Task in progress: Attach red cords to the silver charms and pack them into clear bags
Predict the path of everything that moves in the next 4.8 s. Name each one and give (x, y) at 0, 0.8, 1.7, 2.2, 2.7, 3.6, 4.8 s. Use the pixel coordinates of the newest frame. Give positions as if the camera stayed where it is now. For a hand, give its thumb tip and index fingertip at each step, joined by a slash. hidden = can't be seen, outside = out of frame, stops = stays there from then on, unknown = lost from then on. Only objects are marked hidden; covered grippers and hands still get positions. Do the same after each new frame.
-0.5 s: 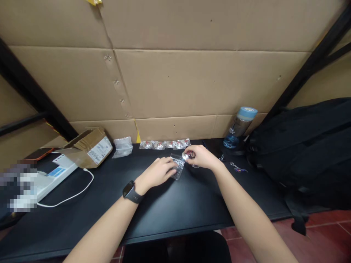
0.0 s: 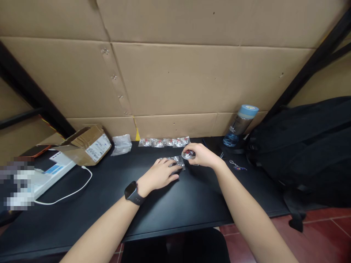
small clear plastic bag: (178, 162) (170, 155) (168, 155) (167, 154) (168, 155) (168, 161) (173, 154)
round silver charm with red cord: (188, 154) (182, 161) (178, 161) (177, 161) (176, 159) hidden (173, 157)
left hand: (178, 175)/(182, 168) (175, 173)/(179, 165) (174, 176)/(180, 168) (171, 174)/(179, 166) (168, 176)/(178, 170) (158, 168)/(169, 170) (167, 159)/(167, 155)
right hand: (192, 160)/(184, 155) (183, 166)/(182, 164) (185, 164)/(180, 161) (181, 163)/(178, 160) (179, 161)/(177, 156) (173, 162)/(173, 155) (182, 158)/(179, 151)

